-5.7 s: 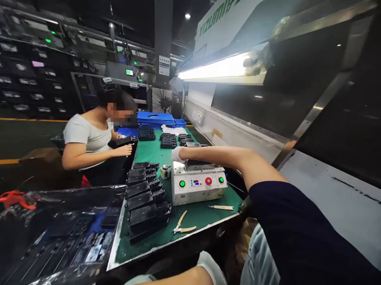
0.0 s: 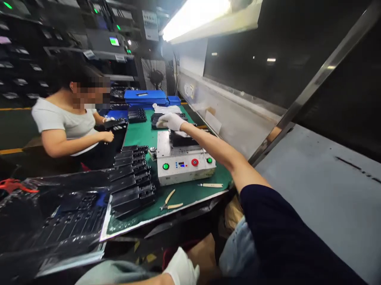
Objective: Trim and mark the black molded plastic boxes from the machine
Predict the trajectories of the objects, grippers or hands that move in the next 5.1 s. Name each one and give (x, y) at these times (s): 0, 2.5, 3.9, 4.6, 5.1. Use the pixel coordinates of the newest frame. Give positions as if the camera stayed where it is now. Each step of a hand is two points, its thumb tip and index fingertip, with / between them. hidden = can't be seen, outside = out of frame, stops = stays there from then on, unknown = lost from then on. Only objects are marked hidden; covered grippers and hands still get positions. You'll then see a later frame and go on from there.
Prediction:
black molded plastic box: hidden hidden (147, 200) (170, 209) hidden
cream-handled trimming knife: (211, 185) (168, 204) (177, 202) (183, 191) (185, 183)
right hand: (166, 123)/(161, 122) (168, 209)/(162, 213) (176, 206)/(173, 207) (180, 193)/(180, 195) (182, 186)/(182, 197)

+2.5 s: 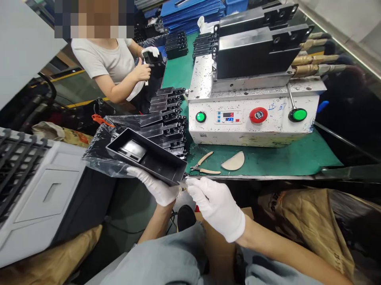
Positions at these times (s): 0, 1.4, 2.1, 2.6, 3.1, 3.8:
black molded plastic box: hidden (168, 162) (198, 183) hidden hidden (199, 181)
cream-handled trimming knife: (189, 184) (207, 182) (223, 168) (231, 159) (219, 165) (222, 169)
right hand: (193, 188)/(186, 184) (207, 183)/(204, 180) (218, 166)/(217, 166) (223, 158)/(218, 174) (213, 165)/(206, 177) (215, 167)/(208, 179)

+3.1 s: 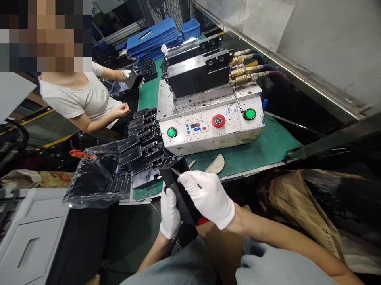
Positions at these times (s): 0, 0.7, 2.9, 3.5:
black molded plastic box: hidden (183, 193) (189, 198) (174, 188)
cream-handled trimming knife: (180, 176) (182, 178) (186, 176) (189, 210)
right hand: (182, 176)/(181, 188) (185, 177)/(184, 190) (183, 172)/(200, 179) (177, 209)/(197, 208)

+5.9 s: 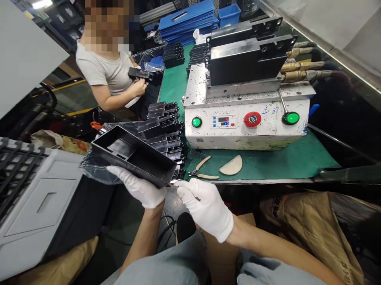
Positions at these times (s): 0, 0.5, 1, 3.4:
black molded plastic box: (135, 156) (154, 166) (172, 175) hidden
cream-handled trimming knife: (182, 186) (192, 174) (201, 178) (233, 179)
right hand: (181, 189)/(174, 183) (192, 175)/(189, 181) (207, 175)/(200, 168) (215, 173)/(208, 185)

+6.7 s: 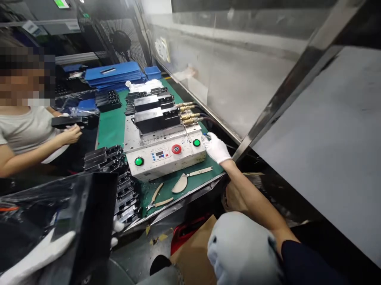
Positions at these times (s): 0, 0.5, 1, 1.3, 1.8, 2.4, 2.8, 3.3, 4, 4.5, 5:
black molded plastic box: hidden (127, 224) (125, 238) (135, 232) (138, 232) (131, 223) (132, 212) (133, 220) (92, 186) (80, 187) outside
blue marker pen: (207, 138) (202, 135) (168, 157) (155, 153) (145, 168) (174, 134) (145, 180) (144, 187) (120, 255) (134, 238) outside
right hand: (203, 138)/(206, 139) (203, 115)/(203, 123) (169, 138)/(174, 142) (158, 130)/(163, 139) (142, 152)/(148, 154) (164, 120)/(200, 136) (122, 170)/(132, 191) (121, 181)/(132, 201) (107, 263)/(96, 271) (125, 241)/(112, 247) outside

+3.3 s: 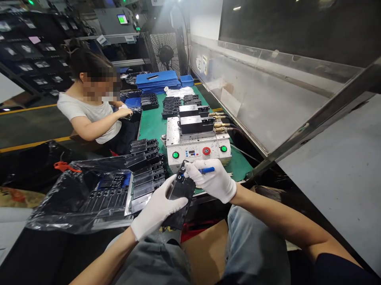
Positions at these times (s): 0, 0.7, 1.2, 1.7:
black molded plastic box: (180, 195) (156, 166) (151, 164) (115, 166)
blue marker pen: (198, 172) (180, 210) (189, 202) (167, 210)
left hand: (187, 197)/(182, 175) (160, 164)/(154, 159) (152, 164)/(151, 159) (125, 159)/(128, 154)
right hand: (186, 165)/(189, 179) (174, 211)/(166, 215) (184, 203)/(175, 204) (164, 215)/(147, 219)

